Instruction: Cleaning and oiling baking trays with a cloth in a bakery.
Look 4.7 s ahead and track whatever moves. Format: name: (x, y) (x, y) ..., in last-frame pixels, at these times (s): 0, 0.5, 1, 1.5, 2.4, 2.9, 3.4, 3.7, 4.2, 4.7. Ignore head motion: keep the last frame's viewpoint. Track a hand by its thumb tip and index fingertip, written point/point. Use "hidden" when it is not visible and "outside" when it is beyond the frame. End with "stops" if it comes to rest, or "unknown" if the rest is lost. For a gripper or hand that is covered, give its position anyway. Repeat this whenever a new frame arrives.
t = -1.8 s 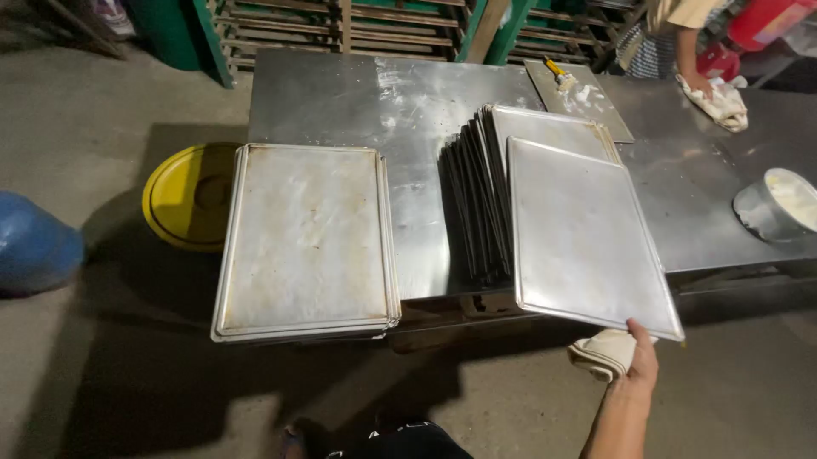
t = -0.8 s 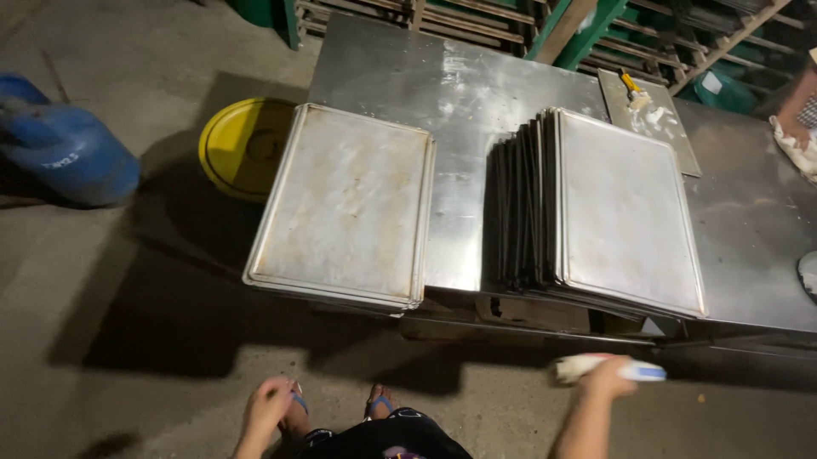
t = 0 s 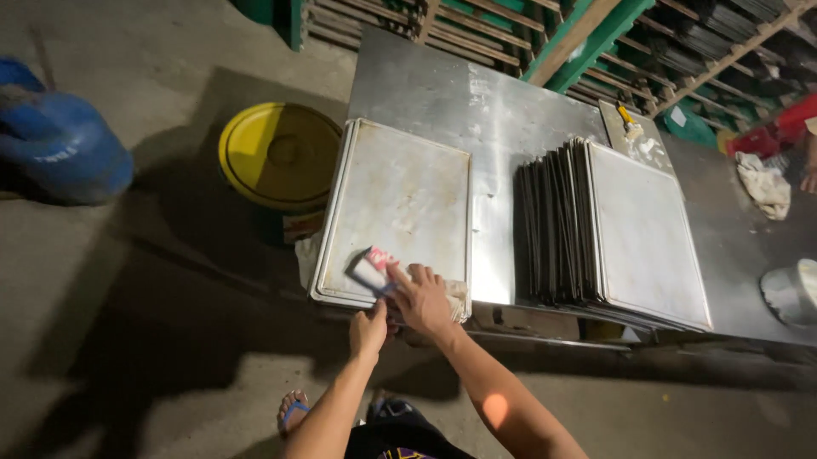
folded white cloth with red and blue print: (398, 280) (401, 283) (429, 202) (456, 156) (361, 214) (373, 144) (353, 234) (360, 282) (458, 301) (476, 237)
brown-stained metal baking tray: (398, 214) (398, 216) (403, 223) (399, 230) (399, 230) (401, 232) (395, 228) (400, 223) (392, 217) (399, 225)
left hand: (383, 302)/(384, 322) (386, 307)/(384, 327) (386, 313)/(382, 327) (386, 313)/(375, 315) (376, 313)/(371, 318) (375, 307)/(370, 314) (383, 305)/(382, 313) (385, 304)/(385, 314) (380, 303)/(374, 317) (380, 308)/(380, 327)
right hand: (393, 294)/(392, 262) (399, 293)/(393, 265) (431, 213)/(421, 194) (441, 160)/(444, 141) (359, 225)/(346, 200) (366, 143)/(359, 129) (357, 254)/(337, 237) (363, 295)/(341, 291) (449, 315)/(437, 304) (460, 239)/(454, 227)

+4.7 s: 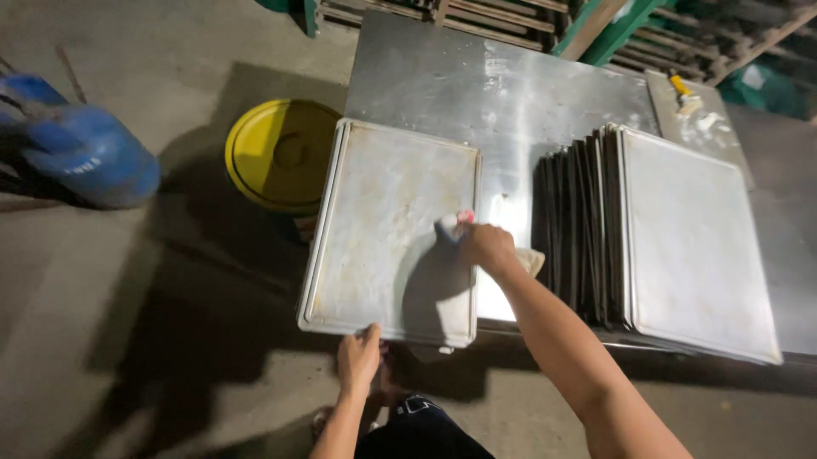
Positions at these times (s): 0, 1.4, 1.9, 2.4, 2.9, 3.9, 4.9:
folded white cloth with red and blue print: (485, 242) (449, 115) (478, 241) (555, 279) (390, 247) (437, 176) (374, 151)
brown-stained metal baking tray: (396, 232) (395, 241) (389, 234) (444, 218) (388, 190) (357, 270) hidden
left hand: (376, 324)/(378, 343) (371, 325)/(366, 341) (391, 312)/(375, 302) (479, 317)/(470, 261) (378, 288)/(393, 285) (323, 345)/(325, 328) unknown
right hand: (467, 246)/(461, 231) (432, 126)/(429, 98) (478, 246)/(477, 222) (566, 259)/(557, 245) (401, 290)/(398, 248) (433, 187)/(428, 162) (356, 171)/(352, 150)

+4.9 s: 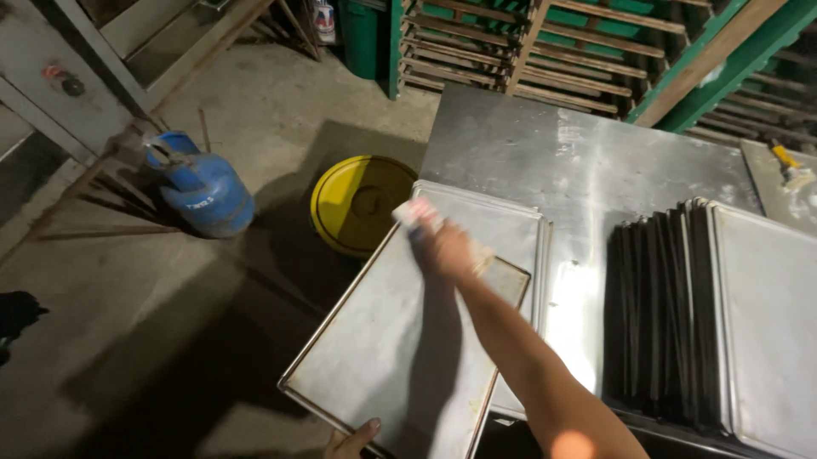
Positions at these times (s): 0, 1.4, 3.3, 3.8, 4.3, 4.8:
folded white cloth with red and blue print: (434, 229) outside outside outside (711, 369) (442, 396)
brown-stained metal baking tray: hidden (540, 325) outside (811, 351) stops
silver baking tray: (498, 229) (498, 229) (498, 229) (498, 229) (498, 229) (417, 359)
right hand: (415, 247)/(413, 227) (588, 436)/(593, 414) outside outside (687, 388)/(776, 375) (431, 408)/(432, 372)

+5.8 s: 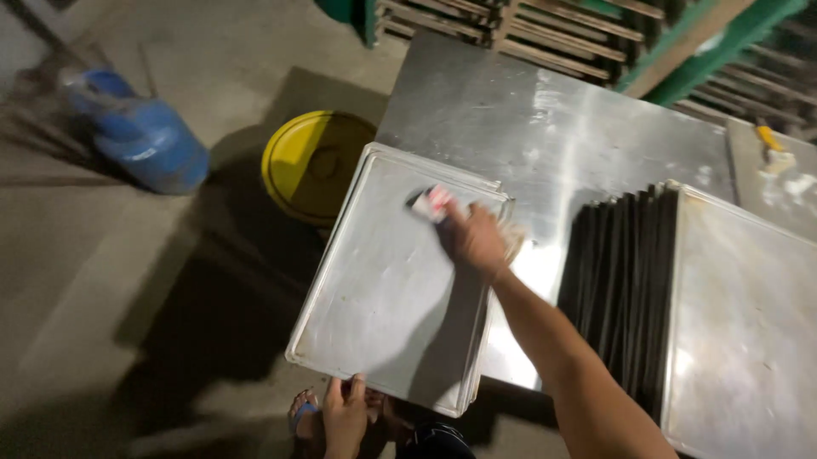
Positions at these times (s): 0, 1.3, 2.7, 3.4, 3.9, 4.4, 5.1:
folded white cloth with red and blue print: (454, 217) (339, 345) (359, 258) (479, 412) (511, 254) (485, 226) (455, 160)
silver baking tray: (396, 280) (411, 255) (406, 267) (412, 254) (412, 261) (414, 274) (418, 277)
left hand: (362, 377)/(362, 370) (360, 365)/(363, 362) (355, 356)/(359, 359) (361, 352)/(353, 355) (367, 353)/(358, 355) (366, 361)/(356, 353) (358, 360)/(347, 358)
right hand: (456, 229)/(448, 204) (329, 359)/(316, 334) (350, 262)/(343, 251) (458, 410)/(449, 378) (499, 250)/(496, 239) (471, 241)/(468, 206) (437, 163)/(436, 147)

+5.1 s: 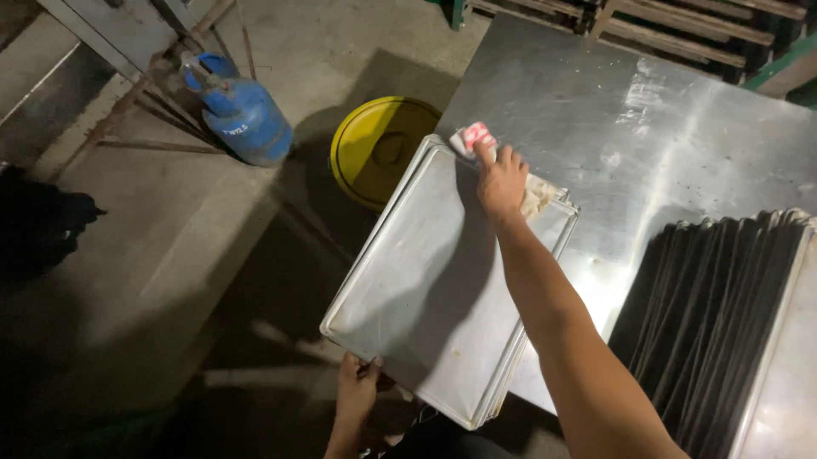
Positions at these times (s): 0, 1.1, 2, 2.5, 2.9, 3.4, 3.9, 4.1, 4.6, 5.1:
folded white cloth with red and blue print: (498, 163) (485, 392) outside (328, 388) (381, 320) (504, 207) (300, 353) (287, 344) (413, 196) (368, 329)
silver baking tray: (449, 280) (414, 304) (382, 215) (381, 272) (383, 299) (386, 301) (393, 299) (398, 310) (371, 320) (313, 278)
left hand: (378, 358)/(369, 354) (357, 390)/(362, 383) (356, 356)/(361, 332) (294, 341)/(341, 325) (327, 378)/(356, 359) (345, 391)/(351, 363) (356, 388)/(368, 358) (356, 400)/(366, 373) (321, 378)/(328, 371) (283, 359)/(288, 328)
right hand: (478, 166)/(479, 148) (476, 401)/(490, 374) outside (322, 409)/(319, 371) (373, 336)/(372, 305) (494, 211)/(497, 189) (309, 368)/(296, 342) (295, 358)/(271, 337) (399, 200)/(406, 179) (364, 342)/(390, 305)

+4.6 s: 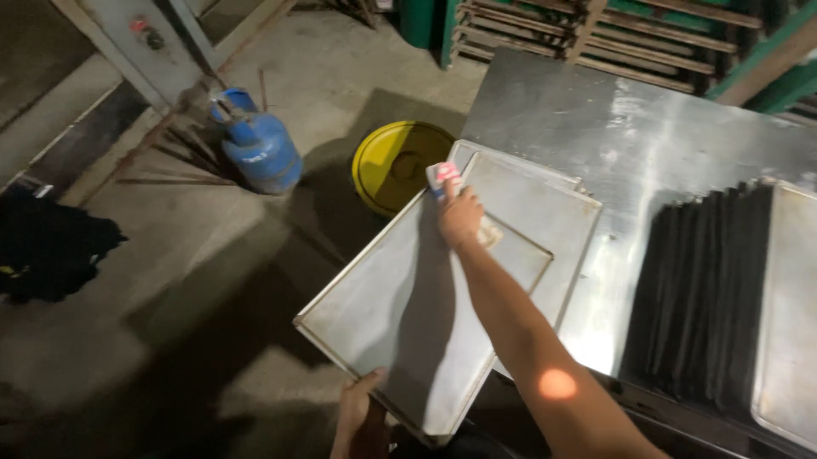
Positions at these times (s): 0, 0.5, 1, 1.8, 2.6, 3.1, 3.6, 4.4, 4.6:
folded white cloth with red and blue print: (457, 198) (442, 303) outside outside outside outside (529, 334) (605, 416) (638, 421)
silver baking tray: (424, 312) (385, 263) (524, 350) outside outside outside stops
silver baking tray: (551, 223) (551, 223) (551, 223) (551, 223) (504, 274) (492, 263) (476, 257) stops
left hand: (379, 371)/(383, 366) (364, 334)/(364, 309) (509, 442)/(557, 437) (403, 400)/(400, 379) (455, 346)/(457, 353) (459, 339)/(462, 348) (429, 336)/(431, 337) (435, 298)/(439, 286) (420, 247)/(414, 248)
right hand: (444, 202)/(450, 183) (441, 312)/(458, 281) outside outside outside outside (521, 349)/(546, 314) (596, 395)/(621, 373) (634, 400)/(645, 384)

